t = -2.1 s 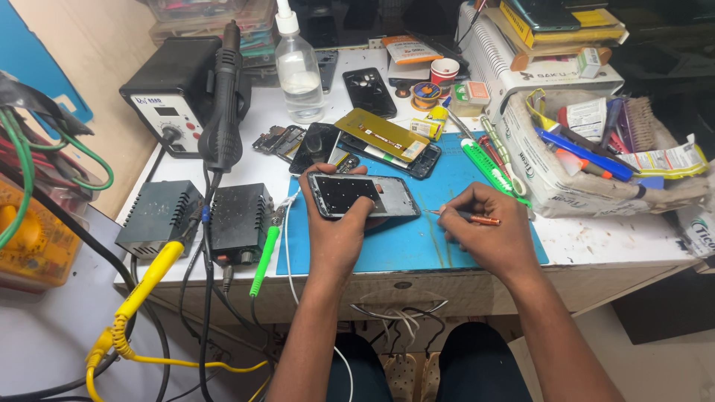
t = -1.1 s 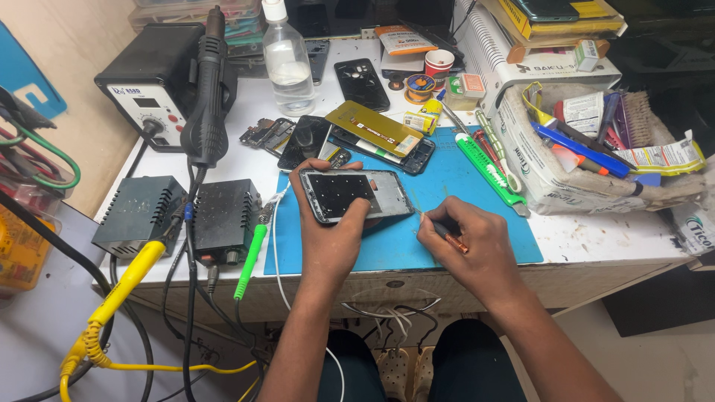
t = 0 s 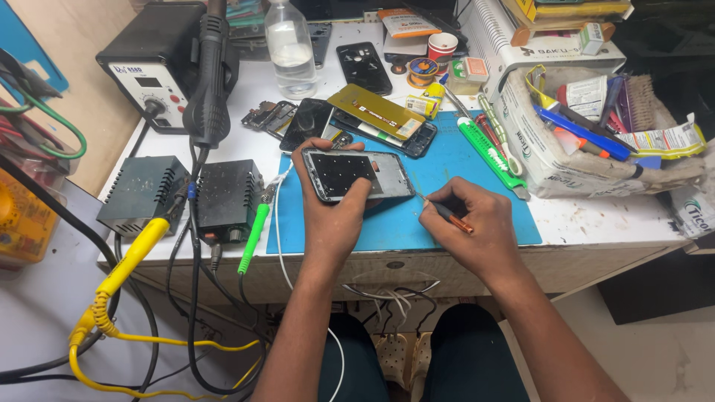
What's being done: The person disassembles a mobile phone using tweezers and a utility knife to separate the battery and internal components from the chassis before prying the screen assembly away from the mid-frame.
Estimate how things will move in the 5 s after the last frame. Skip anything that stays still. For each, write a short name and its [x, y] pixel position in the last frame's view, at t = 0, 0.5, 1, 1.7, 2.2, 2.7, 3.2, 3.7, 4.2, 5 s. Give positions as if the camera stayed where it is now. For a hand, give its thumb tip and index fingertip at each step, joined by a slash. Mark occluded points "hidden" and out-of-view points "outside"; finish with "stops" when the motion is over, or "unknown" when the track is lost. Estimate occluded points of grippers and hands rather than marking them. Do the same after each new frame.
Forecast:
grey phone mid-frame with black panel: [357, 175] [358, 176] [357, 176] [357, 177] [358, 180] [363, 180] [374, 185] [359, 179] stops
copper-handled precision knife: [446, 213] [440, 217] [444, 213] [438, 215] [462, 197] [459, 199] [449, 203] [490, 204] [458, 207] [454, 208]
left hand: [365, 181]/[332, 145] [366, 181]/[330, 145] [364, 181]/[328, 144] [365, 182]/[329, 146] [366, 189]/[329, 148] [371, 190]/[336, 146] [383, 199]/[355, 153] [367, 187]/[331, 147] stops
right hand: [424, 207]/[434, 203] [419, 212]/[429, 203] [423, 208]/[431, 202] [417, 209]/[426, 201] [435, 183]/[432, 173] [428, 187]/[429, 181] [427, 194]/[436, 185] [463, 175]/[464, 190] [437, 200]/[442, 198] [433, 201]/[439, 203]

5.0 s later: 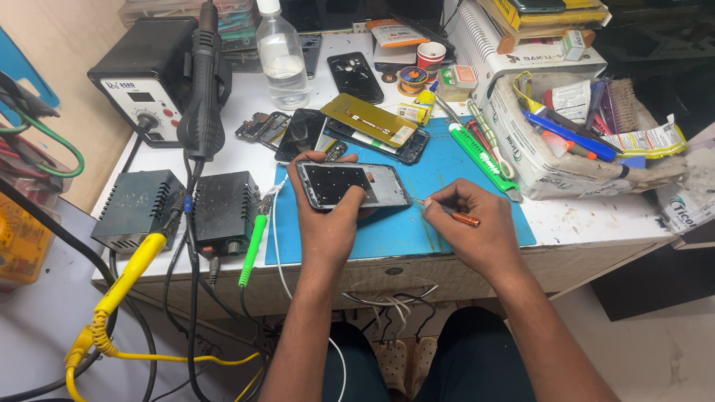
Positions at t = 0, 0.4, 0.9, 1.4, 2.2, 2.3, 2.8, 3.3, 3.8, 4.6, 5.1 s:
grey phone mid-frame with black panel: [353, 185] [352, 185] [352, 184] [351, 184] [351, 186] [354, 185] [351, 187] [368, 193] [364, 192] [356, 186] [355, 187]
copper-handled precision knife: [448, 211] [441, 215] [438, 217] [437, 214] [443, 214] [442, 210] [462, 199] [446, 206] [455, 204] [452, 211] [447, 213]
left hand: [359, 191]/[324, 156] [359, 188]/[323, 156] [356, 187]/[322, 156] [357, 186]/[321, 156] [357, 188]/[321, 157] [357, 188]/[322, 157] [357, 192]/[322, 157] [376, 200]/[346, 160] [372, 198]/[341, 159] [360, 188]/[326, 158] [360, 190]/[326, 158]
right hand: [428, 205]/[433, 207] [421, 211]/[425, 205] [418, 214]/[421, 203] [420, 215]/[420, 202] [421, 212]/[423, 202] [421, 211]/[423, 200] [436, 187]/[430, 178] [421, 196]/[425, 190] [434, 192]/[440, 190] [432, 203]/[440, 206] [428, 207]/[437, 212]

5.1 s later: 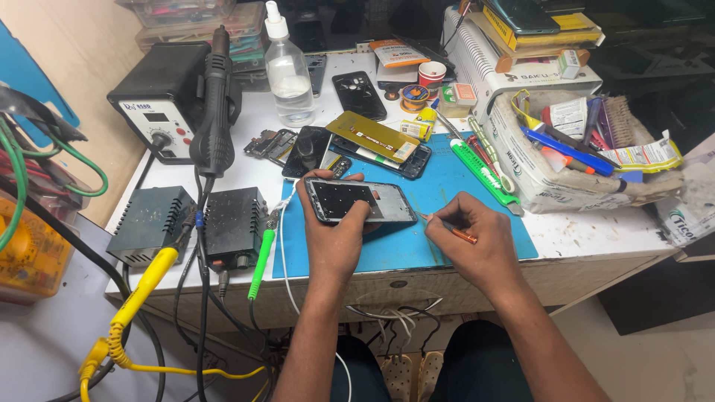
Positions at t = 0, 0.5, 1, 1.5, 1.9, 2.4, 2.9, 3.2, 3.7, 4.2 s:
copper-handled precision knife: [448, 227] [450, 230] [450, 230] [438, 230] [435, 223] [442, 231] [443, 230] [444, 230] [438, 229] [434, 222]
right hand: [430, 221]/[439, 225] [431, 219]/[441, 223] [432, 222]/[443, 229] [418, 220]/[431, 224] [416, 214]/[426, 217] [425, 225]/[431, 220] [424, 225]/[430, 218] [424, 224]/[430, 219] [419, 222]/[428, 218] [413, 215]/[421, 206]

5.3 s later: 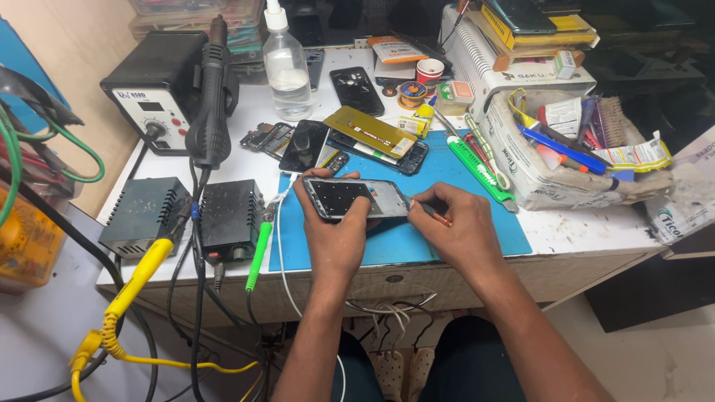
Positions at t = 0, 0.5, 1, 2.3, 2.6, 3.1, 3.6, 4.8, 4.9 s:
grey phone mid-frame with black panel: [356, 199] [359, 199] [357, 200] [361, 202] [360, 204] [359, 203] [372, 208] [379, 214] [380, 215]
copper-handled precision knife: [430, 211] [441, 210] [432, 211] [445, 223] [444, 223] [446, 225] [462, 202] [475, 205] [460, 207]
left hand: [363, 199]/[328, 172] [363, 198]/[330, 172] [366, 199]/[328, 175] [365, 200]/[329, 175] [365, 201]/[330, 175] [367, 201]/[330, 175] [378, 214]/[346, 179] [388, 222]/[357, 185] [389, 222]/[359, 185]
right hand: [412, 208]/[418, 202] [420, 212]/[425, 205] [415, 211]/[418, 202] [426, 224]/[429, 215] [425, 225]/[428, 215] [426, 226]/[429, 216] [434, 186]/[430, 176] [444, 193]/[456, 201] [433, 203]/[433, 193]

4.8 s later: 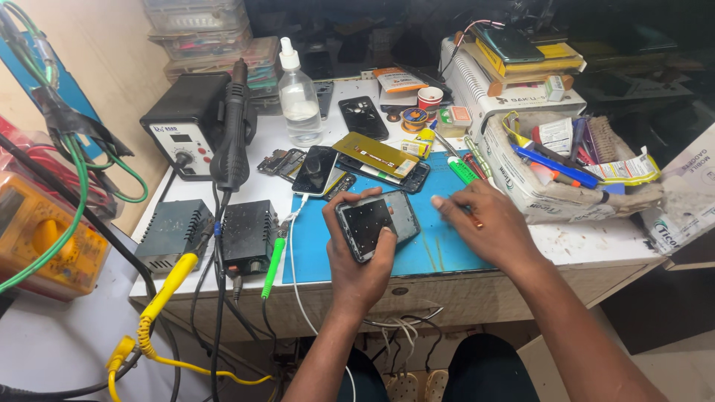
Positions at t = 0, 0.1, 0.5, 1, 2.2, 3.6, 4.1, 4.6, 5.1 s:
grey phone mid-frame with black panel: [378, 223] [378, 225] [378, 226] [378, 224] [370, 218] [363, 215] stops
copper-handled precision knife: [469, 216] [455, 218] [433, 216] [446, 217] [462, 216] [434, 195] [431, 196] [432, 190] [420, 185]
left hand: [386, 231]/[357, 198] [386, 230]/[359, 198] [388, 233]/[360, 198] [386, 231]/[358, 198] [374, 224]/[344, 193] [369, 213]/[337, 191] stops
right hand: [440, 206]/[452, 213] [429, 215]/[430, 206] [415, 212]/[421, 204] [428, 219]/[433, 206] [431, 210]/[440, 214] [421, 206]/[425, 189] [421, 205]/[425, 194] [418, 198]/[423, 186] [411, 194]/[414, 184]

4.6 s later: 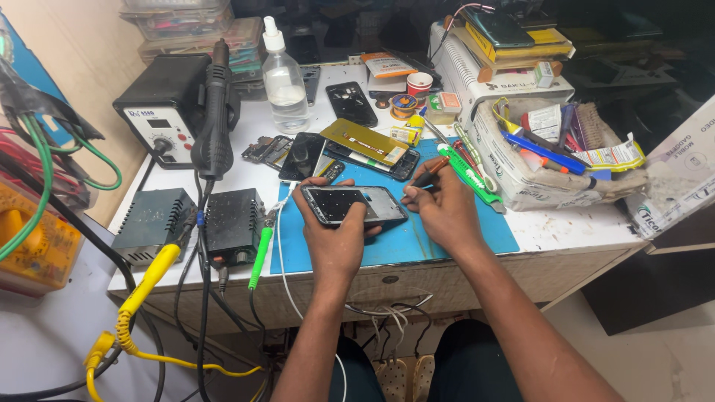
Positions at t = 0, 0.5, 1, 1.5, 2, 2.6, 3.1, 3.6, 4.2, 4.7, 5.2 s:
copper-handled precision knife: [426, 179] [414, 173] [419, 174] [415, 174] [414, 167] [434, 178] [390, 180] [398, 177] [424, 165] [443, 161] [407, 186]
left hand: [360, 202]/[327, 179] [361, 202]/[327, 179] [361, 204]/[327, 181] [360, 203]/[325, 181] [358, 204]/[323, 181] [363, 216]/[324, 185] stops
right hand: [411, 186]/[417, 174] [405, 182]/[407, 172] [407, 182]/[413, 173] [404, 183]/[411, 172] [400, 174]/[408, 162] [410, 183]/[409, 176] [396, 192]/[403, 174] [396, 189]/[403, 174] [410, 173]/[407, 180] [428, 160]/[425, 187] [407, 192]/[402, 179]

